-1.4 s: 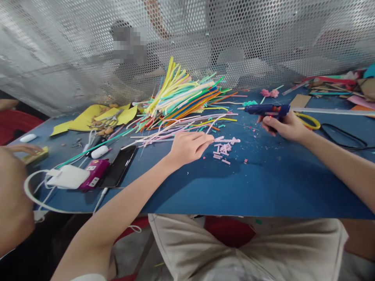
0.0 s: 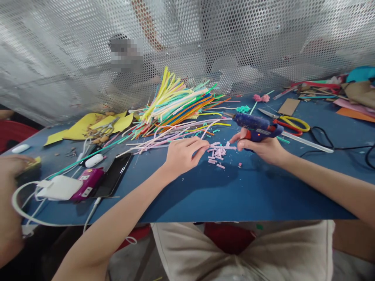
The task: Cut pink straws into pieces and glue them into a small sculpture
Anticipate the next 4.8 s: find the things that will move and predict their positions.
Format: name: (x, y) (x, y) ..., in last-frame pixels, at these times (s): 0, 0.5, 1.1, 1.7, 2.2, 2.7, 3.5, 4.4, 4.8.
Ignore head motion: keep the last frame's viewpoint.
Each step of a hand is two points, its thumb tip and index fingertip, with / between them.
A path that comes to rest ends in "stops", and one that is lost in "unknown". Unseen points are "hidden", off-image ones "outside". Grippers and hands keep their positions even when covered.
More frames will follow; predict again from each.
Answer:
dark blue hot glue gun: (257, 125) (248, 131) (251, 131) (246, 141) (246, 141) (247, 132) (246, 133) (245, 145) (245, 148)
small branched pink sculpture: (222, 148) (220, 145) (224, 154) (227, 162) (227, 160) (227, 154) (224, 150) (228, 163) (228, 166)
left hand: (206, 148)/(208, 147) (207, 146)/(207, 144) (206, 151)/(209, 151) (211, 158)/(213, 157) (210, 157)/(214, 155) (208, 154)/(214, 152) (209, 151)/(212, 150) (212, 160)/(215, 161) (212, 162)/(215, 164)
right hand: (238, 143)/(242, 141) (232, 146)/(235, 145) (256, 133)/(248, 148) (248, 142)/(249, 157) (249, 141)/(249, 157) (237, 151)/(241, 151) (233, 152)/(239, 147) (247, 149)/(248, 162) (247, 153)/(250, 163)

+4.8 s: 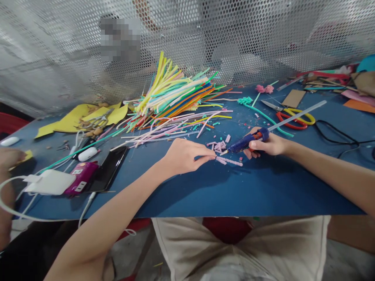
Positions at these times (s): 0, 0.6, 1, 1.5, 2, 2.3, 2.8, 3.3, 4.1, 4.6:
dark blue hot glue gun: (248, 141) (249, 141) (249, 142) (250, 141) (250, 140) (251, 141) (252, 140) (260, 115) (267, 121) (267, 121)
small branched pink sculpture: (228, 161) (229, 163) (230, 163) (230, 162) (230, 161) (229, 161) (229, 158) (225, 141) stops
left hand: (212, 157)/(214, 159) (212, 159)/(216, 158) (209, 156)/(217, 157) (210, 156)/(217, 156) (209, 155)/(216, 156) (208, 155)/(216, 155) (207, 154)/(215, 155) (204, 144)/(208, 142) (210, 146)/(212, 145) (208, 144)/(210, 142)
right hand: (249, 147)/(251, 157) (249, 145)/(252, 158) (248, 145)/(253, 158) (248, 145)/(256, 158) (249, 145)/(256, 158) (249, 145)/(257, 157) (251, 146)/(259, 157) (264, 118)/(259, 109) (231, 139)/(228, 139) (232, 140)/(227, 142)

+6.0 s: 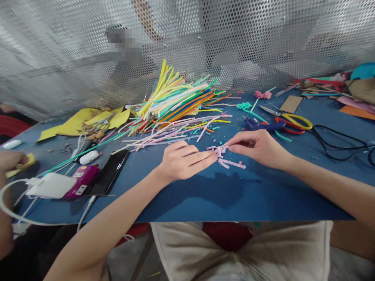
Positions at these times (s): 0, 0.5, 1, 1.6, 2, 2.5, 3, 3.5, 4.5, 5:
small branched pink sculpture: (230, 162) (229, 161) (225, 159) (223, 159) (229, 162) (222, 156) (221, 155) (221, 155) (222, 152) (220, 151)
left hand: (208, 160)/(219, 160) (209, 159)/(218, 159) (208, 159)/(222, 158) (207, 159)/(221, 159) (208, 158)/(219, 160) (206, 155)/(215, 153) (211, 159)/(217, 152) (208, 158)/(217, 154) (210, 157)/(217, 154) (211, 155)/(214, 150)
right hand: (230, 150)/(225, 150) (227, 154)/(225, 155) (229, 158)/(229, 152) (228, 159)/(229, 156) (230, 152)/(227, 148) (229, 160)/(231, 166) (228, 159)/(231, 164) (228, 159)/(230, 163) (227, 153)/(225, 152) (227, 154)/(225, 152)

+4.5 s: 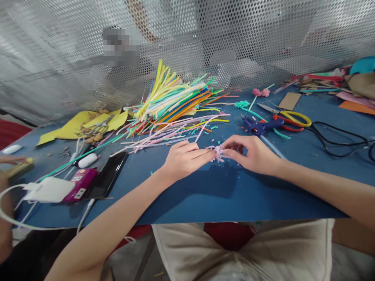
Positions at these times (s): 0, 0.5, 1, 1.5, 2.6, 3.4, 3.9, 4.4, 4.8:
small branched pink sculpture: (220, 152) (218, 150) (219, 150) (220, 147) (221, 137) (210, 136) stops
left hand: (208, 157)/(215, 154) (209, 155)/(212, 150) (209, 156)/(214, 152) (208, 154)/(211, 150) (198, 138)/(200, 138) (193, 133)/(190, 134) (196, 133)/(189, 141) (207, 143)/(206, 143) (219, 156)/(223, 152)
right hand: (225, 153)/(224, 152) (225, 154)/(224, 152) (227, 153)/(222, 151) (230, 150)/(229, 147) (231, 137)/(230, 139) (230, 142)/(229, 143) (234, 139)/(234, 140) (230, 141)/(228, 140) (225, 155)/(221, 152)

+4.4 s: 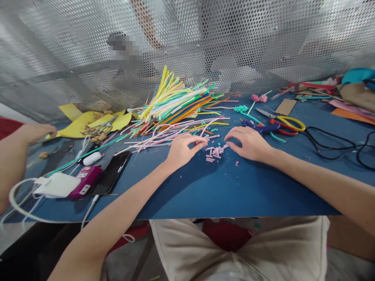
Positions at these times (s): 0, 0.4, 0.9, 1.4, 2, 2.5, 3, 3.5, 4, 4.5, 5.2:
scissors with red and yellow handles: (282, 123) (282, 123) (282, 123) (282, 123) (282, 123) (282, 123) (282, 123) (281, 120) (296, 93) (264, 105) (236, 144)
short pink straw piece: (226, 146) (221, 148) (224, 147) (227, 146) (226, 145) (229, 142) (233, 139) (233, 139) (233, 139) (233, 139) hidden
left hand: (207, 144)/(207, 144) (218, 155)/(222, 152) (219, 157)/(225, 152) (212, 153)/(208, 154) (215, 138)/(214, 133) (221, 149)/(219, 147) (214, 144)/(212, 144) (214, 144)/(213, 145) (217, 152)/(218, 150) (215, 150)/(215, 150) (206, 133)/(211, 136)
right hand: (229, 143)/(227, 142) (224, 155)/(221, 152) (229, 148)/(227, 150) (237, 134)/(232, 135) (229, 141)/(231, 142) (224, 145)/(226, 147) (267, 119)/(266, 117) (280, 126)/(287, 127) (291, 103)/(297, 101) (252, 114)/(262, 117) (227, 154)/(243, 147)

